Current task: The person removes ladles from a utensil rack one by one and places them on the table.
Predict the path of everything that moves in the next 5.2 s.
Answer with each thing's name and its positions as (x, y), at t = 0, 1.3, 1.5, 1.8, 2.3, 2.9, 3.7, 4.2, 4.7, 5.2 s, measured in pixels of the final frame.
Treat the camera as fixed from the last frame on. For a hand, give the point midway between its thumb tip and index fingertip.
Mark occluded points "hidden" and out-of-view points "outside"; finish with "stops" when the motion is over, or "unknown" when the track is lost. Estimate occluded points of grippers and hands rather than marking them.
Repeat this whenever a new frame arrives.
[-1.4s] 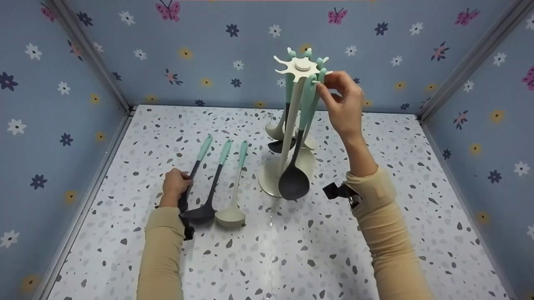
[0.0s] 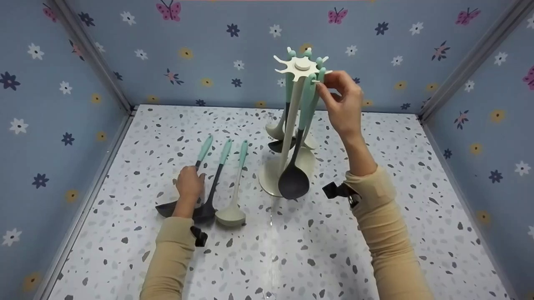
black ladle with mint handle: (300, 140) (300, 140) (300, 140) (300, 140) (299, 139) (299, 139) (298, 139) (298, 139) (293, 141) (267, 143)
left hand: (194, 169) (266, 164) (275, 164) (284, 160) (291, 151) (292, 152) (290, 152) (290, 154) (284, 157) (260, 159)

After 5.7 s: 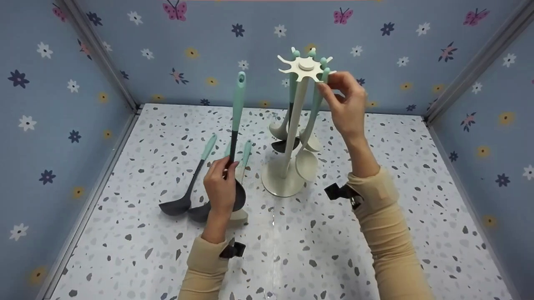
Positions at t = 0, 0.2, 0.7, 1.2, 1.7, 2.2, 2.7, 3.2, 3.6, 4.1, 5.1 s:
black ladle with mint handle: (234, 140) (220, 141) (189, 143) (176, 151) (168, 158) (169, 163) (172, 167) (173, 167) (173, 167) (173, 168) (171, 171)
left hand: (229, 156) (215, 155) (182, 156) (165, 163) (156, 167) (155, 172) (159, 173) (162, 176) (161, 176) (164, 173) (204, 128)

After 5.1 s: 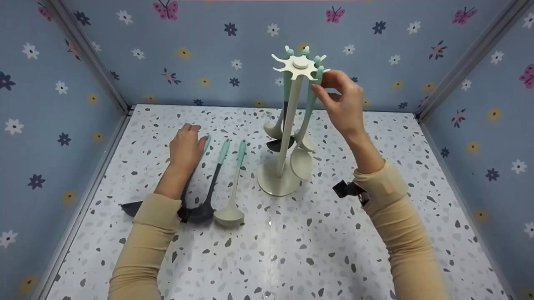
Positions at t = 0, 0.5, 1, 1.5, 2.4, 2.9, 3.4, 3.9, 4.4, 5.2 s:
cream ladle with mint handle: (303, 133) (303, 133) (303, 133) (303, 133) (303, 133) (303, 133) (303, 133) (304, 133) (308, 134) (325, 139)
left hand: (198, 129) (239, 106) (273, 76) (291, 55) (291, 56) (292, 57) (294, 67) stops
right hand: (308, 78) (308, 90) (308, 109) (304, 118) (297, 126) (298, 128) (297, 129) (298, 129) (300, 132) (316, 140)

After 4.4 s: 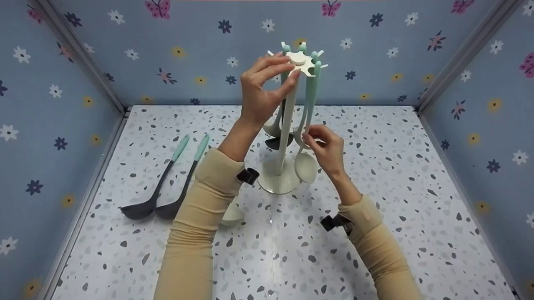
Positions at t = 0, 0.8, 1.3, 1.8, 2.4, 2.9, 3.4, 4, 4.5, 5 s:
cream ladle with mint handle: (306, 132) (324, 136) (327, 151) (326, 164) (319, 173) (316, 179) stops
right hand: (299, 129) (315, 138) (318, 150) (318, 161) (314, 171) (312, 174) (311, 177) (312, 175) (313, 159) (310, 137)

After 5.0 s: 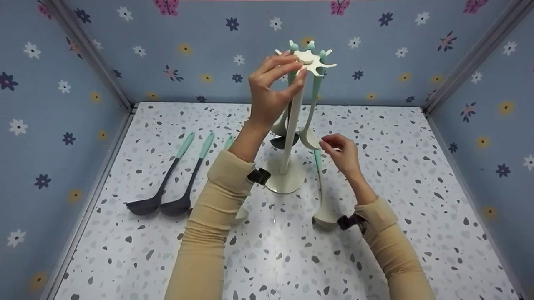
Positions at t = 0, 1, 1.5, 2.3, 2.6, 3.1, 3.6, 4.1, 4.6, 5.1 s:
cream ladle with mint handle: (312, 108) (312, 108) (314, 109) (318, 110) (320, 110) (330, 106) (343, 116) (348, 140) (349, 160) (349, 173)
right hand: (315, 137) (305, 113) (304, 114) (307, 118) (309, 118) (319, 116) (334, 123) (339, 142) (342, 161) (344, 174)

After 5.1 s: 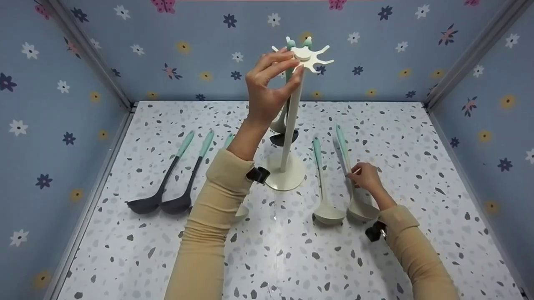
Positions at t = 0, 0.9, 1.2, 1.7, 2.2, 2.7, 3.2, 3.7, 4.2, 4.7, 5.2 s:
left hand: (293, 63) (293, 63) (292, 63) (294, 63) (295, 64) (292, 66) (293, 69) (291, 69) (282, 67) (268, 55) (266, 50)
right hand: (344, 170) (345, 176) (344, 177) (344, 165) (337, 140) (332, 96) (325, 51) (315, 46) (316, 52) (310, 63) (304, 69)

